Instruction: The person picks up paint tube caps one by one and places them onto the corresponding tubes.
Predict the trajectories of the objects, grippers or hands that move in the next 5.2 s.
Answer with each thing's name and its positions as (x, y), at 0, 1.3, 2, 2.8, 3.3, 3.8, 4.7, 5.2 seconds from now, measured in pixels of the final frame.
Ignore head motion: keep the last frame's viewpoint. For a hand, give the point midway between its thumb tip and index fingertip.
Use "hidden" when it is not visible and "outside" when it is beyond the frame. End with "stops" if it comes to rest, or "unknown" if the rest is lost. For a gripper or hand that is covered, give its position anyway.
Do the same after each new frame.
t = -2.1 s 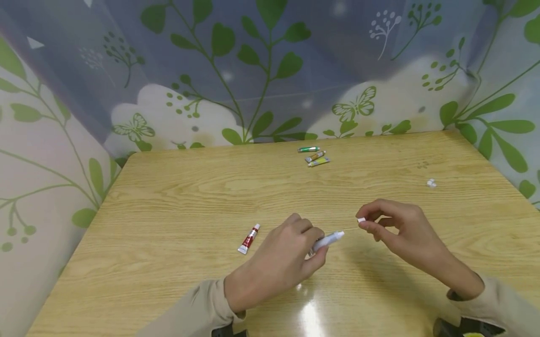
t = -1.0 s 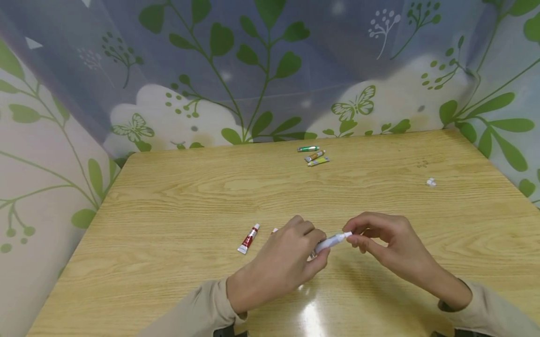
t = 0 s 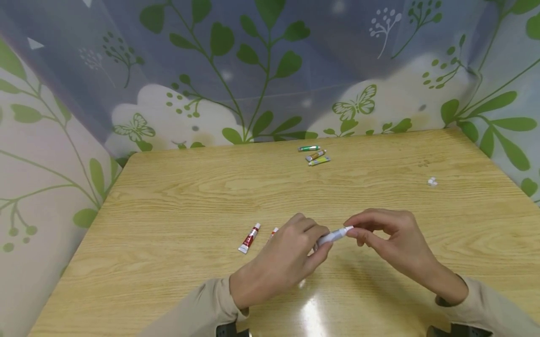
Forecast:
white paint tube: (332, 237) (331, 238) (329, 235) (328, 236) (330, 234) (330, 239) (329, 242) (323, 246)
left hand: (326, 238) (326, 238) (324, 236) (324, 236) (325, 236) (326, 239) (320, 245) (315, 250)
right hand: (343, 228) (349, 230) (340, 225) (340, 226) (340, 226) (342, 233) (341, 233) (328, 241)

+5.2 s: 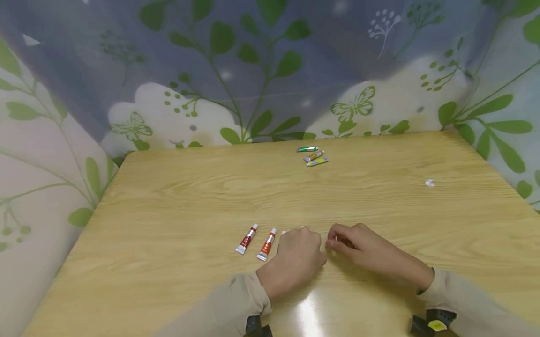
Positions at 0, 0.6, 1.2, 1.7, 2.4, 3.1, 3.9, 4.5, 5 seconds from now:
yellow paint tube: (317, 162) (317, 162) (317, 162) (317, 162) (323, 163) (325, 157) (303, 168) (284, 204) (275, 213)
left hand: (312, 250) (315, 215) (309, 161) (310, 164) (313, 167) (318, 162) (301, 167) (284, 198) (276, 207)
right hand: (326, 242) (329, 241) (339, 239) (349, 233) (351, 234) (387, 197) (426, 183) (424, 185) (421, 185)

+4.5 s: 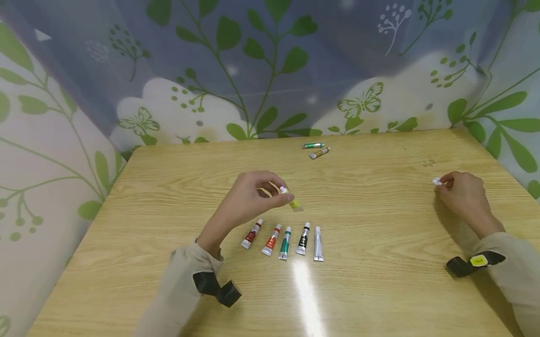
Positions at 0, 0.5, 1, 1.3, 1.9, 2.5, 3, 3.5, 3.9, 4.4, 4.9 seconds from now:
yellow paint tube: (291, 199) (283, 208) (281, 210) (281, 209) (278, 200) (277, 200) (281, 195) (292, 197) (299, 198) (312, 202) (315, 203)
small white cap: (435, 182) (435, 181) (435, 180) hidden hidden hidden (377, 190) (366, 194) (354, 198) (339, 199) (335, 201)
left hand: (289, 194) (282, 203) (285, 202) (284, 202) (284, 204) (284, 198) (289, 194) (299, 198) (306, 200) (317, 204) (319, 205)
right hand: (432, 184) (428, 184) (426, 185) (421, 186) (405, 185) (384, 186) (371, 189) (361, 193) (350, 197) (336, 200) (331, 201)

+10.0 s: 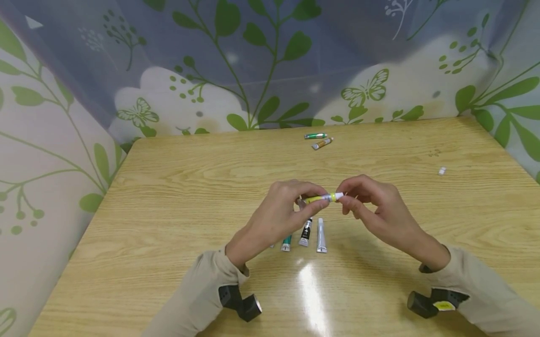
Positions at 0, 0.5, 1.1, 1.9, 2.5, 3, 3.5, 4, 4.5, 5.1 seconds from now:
yellow paint tube: (320, 198) (322, 200) (326, 206) (331, 217) hidden hidden hidden hidden (341, 240) (341, 240)
small white cap: (339, 196) (341, 195) (340, 200) hidden hidden hidden hidden hidden hidden (335, 225)
left hand: (325, 200) (325, 203) (326, 209) (330, 219) (335, 231) (340, 235) (340, 237) (340, 238) (339, 220) (317, 147)
right hand: (335, 196) (336, 194) (336, 199) (338, 205) (341, 207) (381, 180) (427, 166) (437, 170) stops

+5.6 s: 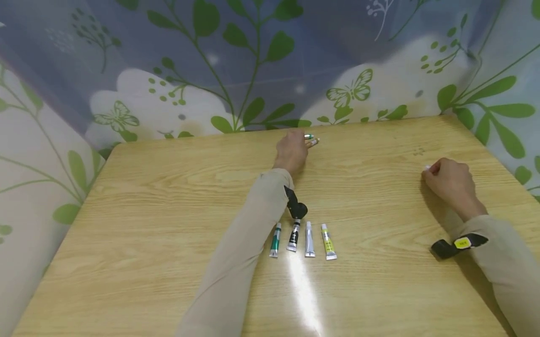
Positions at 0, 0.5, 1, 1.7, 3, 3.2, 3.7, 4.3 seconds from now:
ochre paint tube: (311, 143) (312, 146) (308, 151) (307, 147) (315, 169) (318, 171) (319, 183) (326, 195)
small white cap: (427, 168) (427, 168) (426, 169) (415, 170) (387, 173) (381, 174) (364, 185) (352, 195)
left hand: (302, 147) (303, 150) (299, 152) (299, 150) (302, 172) (305, 174) (307, 183) (311, 194)
right hand: (420, 173) (420, 173) (421, 173) (408, 169) (379, 173) (374, 175) (359, 187) (349, 197)

